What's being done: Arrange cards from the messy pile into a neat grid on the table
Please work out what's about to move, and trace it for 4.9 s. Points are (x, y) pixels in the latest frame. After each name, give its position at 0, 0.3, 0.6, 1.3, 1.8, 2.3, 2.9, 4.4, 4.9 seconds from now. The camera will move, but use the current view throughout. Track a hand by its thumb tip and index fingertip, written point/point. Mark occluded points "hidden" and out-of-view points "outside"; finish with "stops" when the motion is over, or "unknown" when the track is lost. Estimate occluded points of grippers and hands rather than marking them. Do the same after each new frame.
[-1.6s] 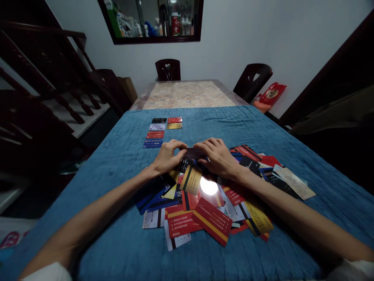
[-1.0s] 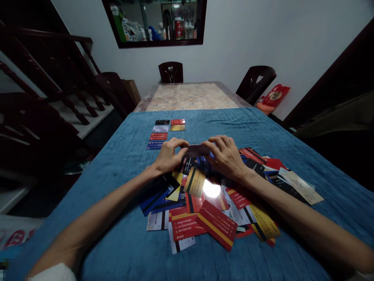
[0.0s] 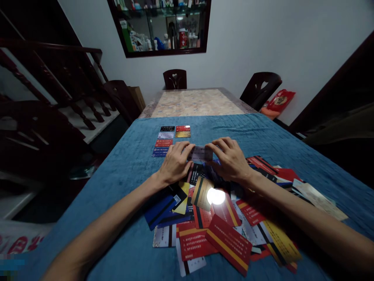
silver-white card: (202, 154) (194, 150) (182, 143) (167, 132) (166, 134) stops
black card with white text: hidden hidden hidden hidden hidden hidden hidden (253, 170) (245, 175)
left hand: (190, 160)/(195, 146) (185, 157)/(190, 143) (174, 150)/(179, 138) (162, 137)/(164, 131) (160, 138)/(163, 135) (160, 138)/(163, 137) (159, 137)/(164, 135) (228, 172)/(234, 169) (228, 174)/(235, 172)
right hand: (207, 159)/(205, 147) (201, 156)/(198, 145) (189, 151)/(186, 138) (174, 136)/(172, 131) (173, 138)/(172, 136) (173, 138)/(171, 137) (175, 137)/(173, 134) (256, 172)/(244, 161) (252, 178)/(241, 161)

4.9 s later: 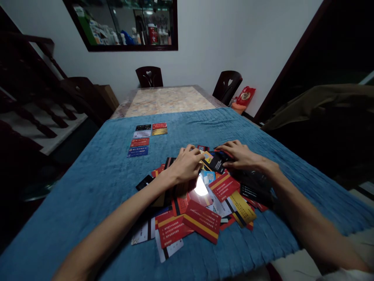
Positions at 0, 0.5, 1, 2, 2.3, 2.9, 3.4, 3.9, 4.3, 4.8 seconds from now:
black card with white text: (217, 162) (209, 163) (207, 161) (205, 154) (204, 152) (203, 152) (199, 151) (196, 154) (194, 156) (192, 153)
left hand: (201, 164)/(207, 161) (203, 167)/(204, 163) (204, 168)/(204, 163) (192, 157)/(198, 156) (192, 157)/(200, 154) (197, 151)/(202, 148) (190, 149)/(195, 147) (184, 154)/(189, 153) (184, 158)/(189, 158) (182, 155)/(186, 156)
right hand: (222, 164)/(213, 151) (212, 167)/(206, 156) (212, 162)/(206, 156) (214, 155)/(214, 156) (215, 149)/(213, 150) (208, 147)/(202, 146) (207, 154)/(201, 148) (207, 152)/(201, 152) (203, 153)/(198, 152) (200, 157)/(195, 147)

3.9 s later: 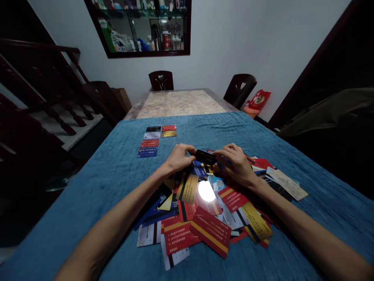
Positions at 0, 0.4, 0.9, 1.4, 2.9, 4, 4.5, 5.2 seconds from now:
black card with white text: (206, 158) (203, 160) (202, 157) (200, 154) (155, 125) (152, 128) stops
left hand: (193, 158)/(198, 156) (193, 161)/(198, 161) (191, 158)/(194, 159) (191, 156)/(196, 150) (150, 133)/(154, 124) (146, 133)/(149, 131) stops
right hand: (217, 157)/(211, 156) (213, 157)/(208, 156) (210, 161)/(205, 151) (211, 157)/(206, 147) (166, 130)/(162, 123) (161, 131)/(158, 129) stops

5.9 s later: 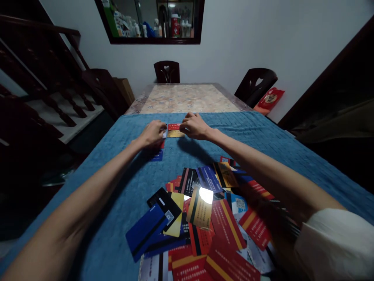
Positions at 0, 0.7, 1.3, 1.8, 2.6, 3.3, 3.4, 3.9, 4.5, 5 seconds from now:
blue card with white text: (209, 180) (209, 180) (206, 174) (202, 174) (199, 163) (198, 160) (198, 160) (197, 157) stops
left hand: (164, 131)/(167, 130) (193, 169)/(206, 169) (189, 180)/(201, 176) (191, 178)/(197, 174) (187, 162)/(195, 163) (187, 161)/(197, 158) (186, 159)/(196, 156) (184, 155)/(193, 152) (183, 154)/(193, 150) (185, 156)/(191, 146)
right hand: (182, 130)/(182, 133) (210, 167)/(208, 166) (207, 177)/(204, 172) (209, 185)/(204, 173) (212, 161)/(205, 164) (209, 160)/(202, 156) (208, 161)/(201, 153) (208, 161)/(203, 150) (209, 157)/(203, 150) (210, 157)/(204, 149)

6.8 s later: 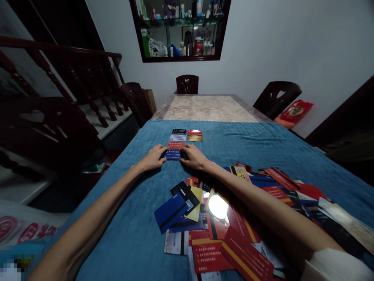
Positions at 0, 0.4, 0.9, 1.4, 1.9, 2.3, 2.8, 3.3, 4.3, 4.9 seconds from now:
blue card with white text: (172, 155) (173, 155) (174, 154) (178, 155) (183, 158) stops
black card with pinkish stripe: (206, 185) (206, 185) (206, 185) (206, 185) (206, 185) (206, 185) (211, 178) (210, 177) (210, 171) (212, 170)
left hand: (165, 159)/(171, 151) (165, 159)/(170, 153) (166, 158)/(169, 155) (165, 157)/(168, 155) (170, 155)/(172, 154) (189, 161)/(192, 159) (206, 177)/(204, 170) (203, 168)/(203, 167) (209, 176)/(203, 169) (204, 169)/(205, 167)
right hand: (181, 159)/(180, 153) (180, 159)/(181, 155) (180, 159)/(180, 156) (181, 159)/(180, 155) (200, 155)/(196, 154) (218, 159)/(213, 159) (215, 167)/(207, 168) (214, 171)/(202, 168) (212, 169)/(204, 165) (211, 167)/(205, 166)

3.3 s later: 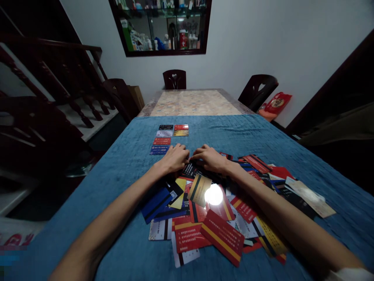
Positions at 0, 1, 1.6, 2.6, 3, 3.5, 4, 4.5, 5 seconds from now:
black card with pinkish stripe: (192, 169) (193, 163) (193, 162) (190, 154) (190, 151) (194, 145) (192, 141) (193, 148) (191, 152)
left hand: (187, 161)/(188, 160) (193, 168)/(188, 163) (188, 162)/(190, 161) (180, 155)/(186, 156) (181, 151)/(185, 150) (184, 148)/(188, 145) (186, 148)/(189, 147) (182, 148)/(186, 139) (182, 149)/(187, 149)
right hand: (198, 163)/(188, 161) (197, 162)/(189, 159) (195, 160)/(190, 159) (199, 154)/(192, 152) (200, 154)/(195, 147) (197, 153)/(193, 150) (199, 146)/(196, 146) (202, 145)/(196, 145) (200, 149)/(195, 145)

